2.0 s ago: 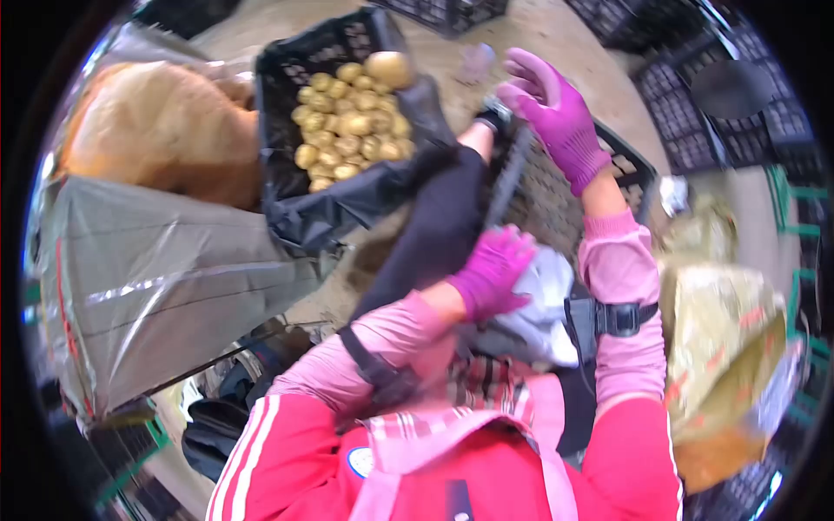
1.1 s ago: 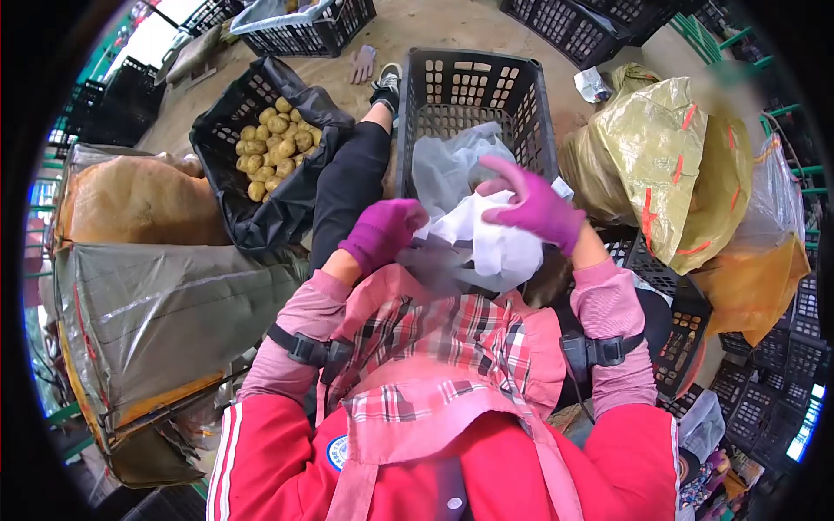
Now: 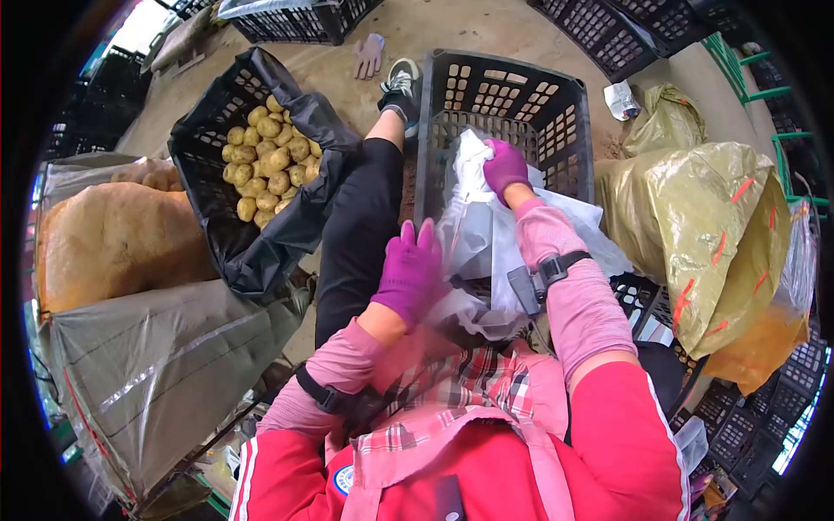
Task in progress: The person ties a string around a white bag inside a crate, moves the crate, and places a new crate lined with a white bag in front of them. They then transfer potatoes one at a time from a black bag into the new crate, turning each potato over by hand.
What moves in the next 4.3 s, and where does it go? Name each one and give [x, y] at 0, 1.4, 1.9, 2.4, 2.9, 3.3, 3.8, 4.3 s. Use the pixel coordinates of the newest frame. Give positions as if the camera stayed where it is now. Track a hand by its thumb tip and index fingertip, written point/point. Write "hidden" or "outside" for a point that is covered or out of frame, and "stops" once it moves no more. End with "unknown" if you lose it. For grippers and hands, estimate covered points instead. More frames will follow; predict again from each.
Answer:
crumpled white plastic liner: [493, 228] [607, 140] [489, 190] [796, 370] [734, 344] [742, 363] [753, 382] [753, 382]
empty black plastic crate: [506, 143] [506, 143] [506, 143] [498, 175] [492, 179] [506, 166] [523, 129] [462, 101]
left hand: [451, 276]/[437, 235] [545, 228]/[530, 182] [493, 262]/[500, 236] [485, 267]/[484, 249] [493, 327]/[503, 289] [535, 251]/[526, 233] [586, 68]/[563, 22] [350, 46]/[393, 49]
right hand: [481, 157]/[482, 142] [609, 193]/[599, 177] [492, 304]/[492, 230] unknown

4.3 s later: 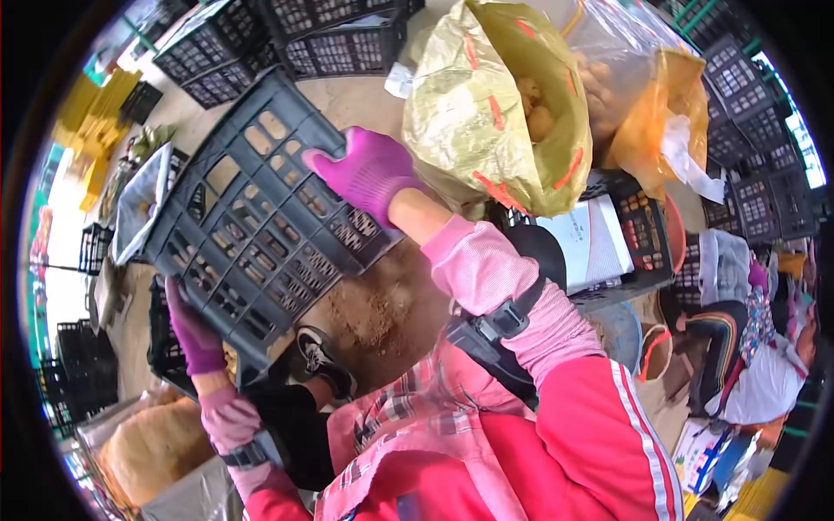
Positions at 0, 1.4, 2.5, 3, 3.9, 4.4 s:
empty black plastic crate: [267, 221] [680, 287] [688, 108] [688, 108] [688, 108] hidden
left hand: [170, 277]/[190, 255] [619, 517]/[663, 513] [461, 290]/[444, 223] [323, 196]/[316, 181] [136, 211]/[143, 230] outside/[192, 10]
right hand: [306, 159]/[349, 151] [737, 408]/[739, 384] unknown

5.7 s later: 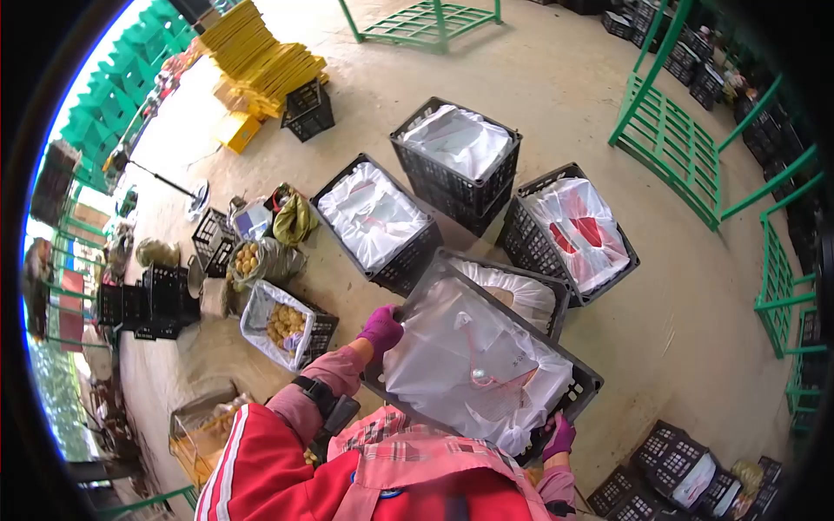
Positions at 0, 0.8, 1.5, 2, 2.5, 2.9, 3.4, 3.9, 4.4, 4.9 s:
black crate packed with potatoes: [480, 358] [350, 445] [372, 430] [378, 427] [357, 455] [367, 448] [377, 466] stops
white bag lining the potato crate: [472, 362] [347, 449] [377, 434] [380, 431] [358, 457] [367, 451] [373, 472] [370, 480] stops
red string: [485, 375] [337, 445] [372, 431] [373, 428] [353, 448] [354, 444] [361, 473] [355, 479] [364, 485] [364, 477]
printed white paper sheet: [482, 345] [329, 439] [370, 423] [374, 422] [353, 447] [361, 432] [380, 450] [388, 437] stops
left hand: [398, 325]/[402, 314] [319, 480]/[319, 480] [376, 475]/[376, 478] [363, 472]/[364, 464] [345, 490]/[344, 480] [337, 492]/[336, 484] [328, 502]/[328, 493] [326, 494]/[326, 486] [365, 476]/[369, 473] [362, 478]/[364, 475]
right hand: [558, 411]/[556, 417] [364, 393]/[368, 393] [374, 388]/[379, 382] [377, 386]/[382, 380] [351, 461]/[354, 454] [365, 471]/[369, 467] [370, 505]/[373, 499] [355, 482]/[355, 478] [364, 503]/[363, 499] [363, 477]/[365, 474]

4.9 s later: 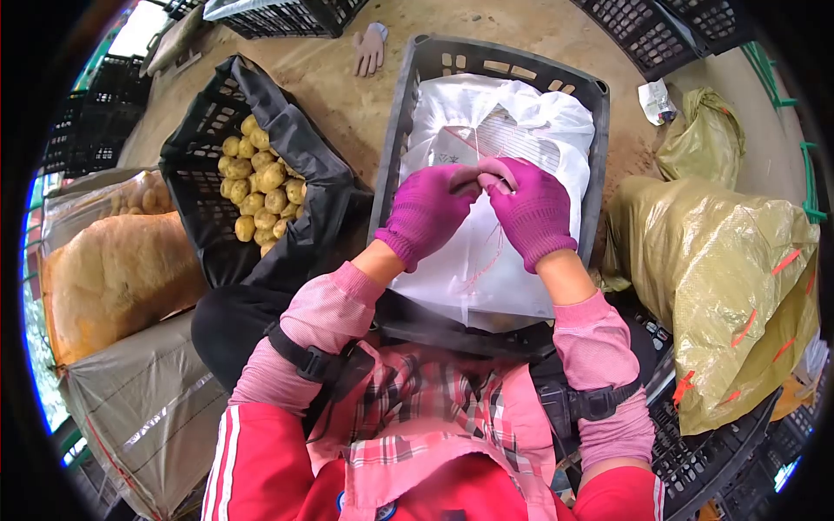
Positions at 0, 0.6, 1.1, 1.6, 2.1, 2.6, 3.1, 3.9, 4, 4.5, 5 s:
red string: [485, 182] [479, 183] [480, 181] [478, 180] [482, 175] [477, 175] [481, 178] [477, 177] [480, 175] [485, 171] [494, 166]
left hand: [477, 190]/[479, 181] [467, 188]/[471, 175] [465, 184]/[469, 173] [468, 181]/[468, 177] [470, 179]/[470, 173] [463, 175]/[467, 172] [469, 179]/[469, 175] [464, 175]/[465, 171] stops
right hand: [486, 179]/[488, 172] [483, 180]/[477, 158] [486, 178]/[491, 171] [482, 179]/[484, 173] [487, 171]/[485, 171] [486, 170]/[483, 155] [490, 174]/[487, 165] [485, 173]/[486, 170] [489, 172]/[494, 171] [496, 164]/[494, 170] [515, 153]/[515, 151]

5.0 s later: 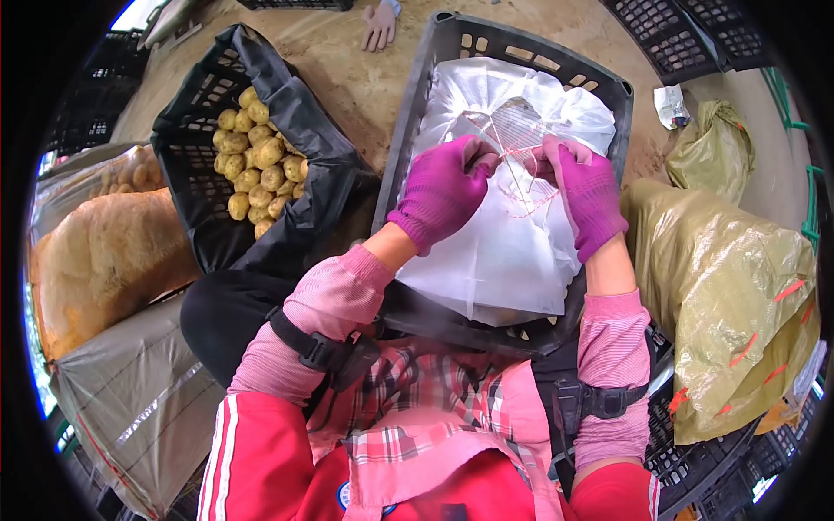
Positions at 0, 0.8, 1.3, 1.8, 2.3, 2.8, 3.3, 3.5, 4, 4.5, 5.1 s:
red string: [515, 159] [496, 167] [501, 173] [513, 164] [517, 160] [519, 156] [513, 156] [504, 141] [498, 133] [508, 143] [508, 146]
left hand: [485, 162]/[482, 163] [484, 164]/[480, 160] [487, 168]/[483, 166] [493, 157]/[493, 146] [504, 155]/[504, 146] [506, 151]/[506, 140] [505, 142]/[502, 134] [477, 108]/[486, 108] [453, 78]/[468, 90] [491, 147]/[490, 132] [505, 132]/[498, 147]
right hand: [539, 148]/[538, 146] [506, 153]/[513, 141] [505, 153]/[508, 155] [526, 151]/[518, 148] [525, 147]/[519, 148] [531, 145]/[521, 143] [526, 148]/[515, 149] [524, 149]/[513, 152] [523, 152]/[515, 154] [515, 151]/[508, 153] [514, 156]/[504, 160]

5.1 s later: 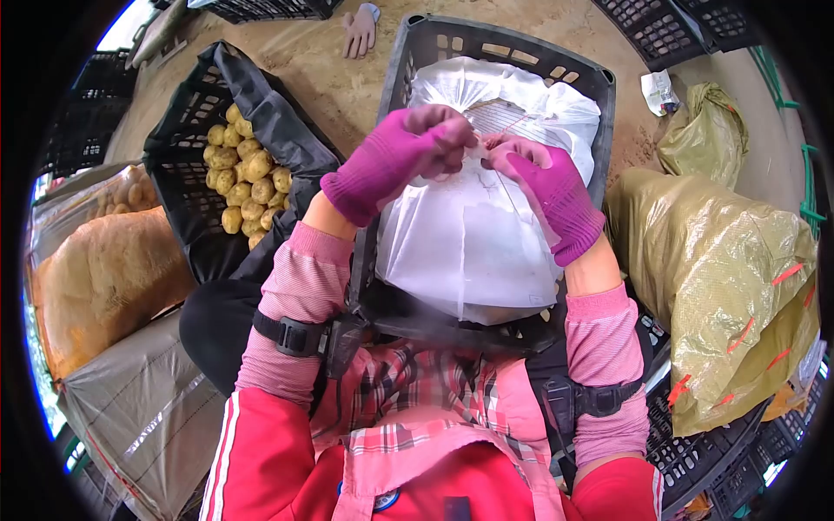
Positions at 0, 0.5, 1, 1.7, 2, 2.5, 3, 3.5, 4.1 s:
white bag lining the potato crate: [477, 214] [477, 214] [477, 214] [477, 214] [477, 214] [477, 214] [477, 214] [463, 295] [462, 336]
red string: [480, 146] [478, 181] [494, 244] [450, 284] [447, 231] [457, 268] [445, 216] [429, 429] hidden
left hand: [475, 132]/[470, 147] [467, 222]/[449, 231] [474, 360]/[488, 353] [379, 225]/[392, 165] [434, 249]/[425, 224] [423, 268]/[433, 259] [434, 236]/[443, 206] [414, 446]/[404, 443] [391, 459]/[400, 445]
right hand: [488, 156]/[480, 159] [494, 168]/[483, 173] [509, 174]/[499, 181] [538, 283]/[525, 245] [447, 253]/[450, 236] [516, 288]/[507, 276] [466, 248]/[451, 245] [424, 447]/[426, 441] [499, 419]/[529, 412]

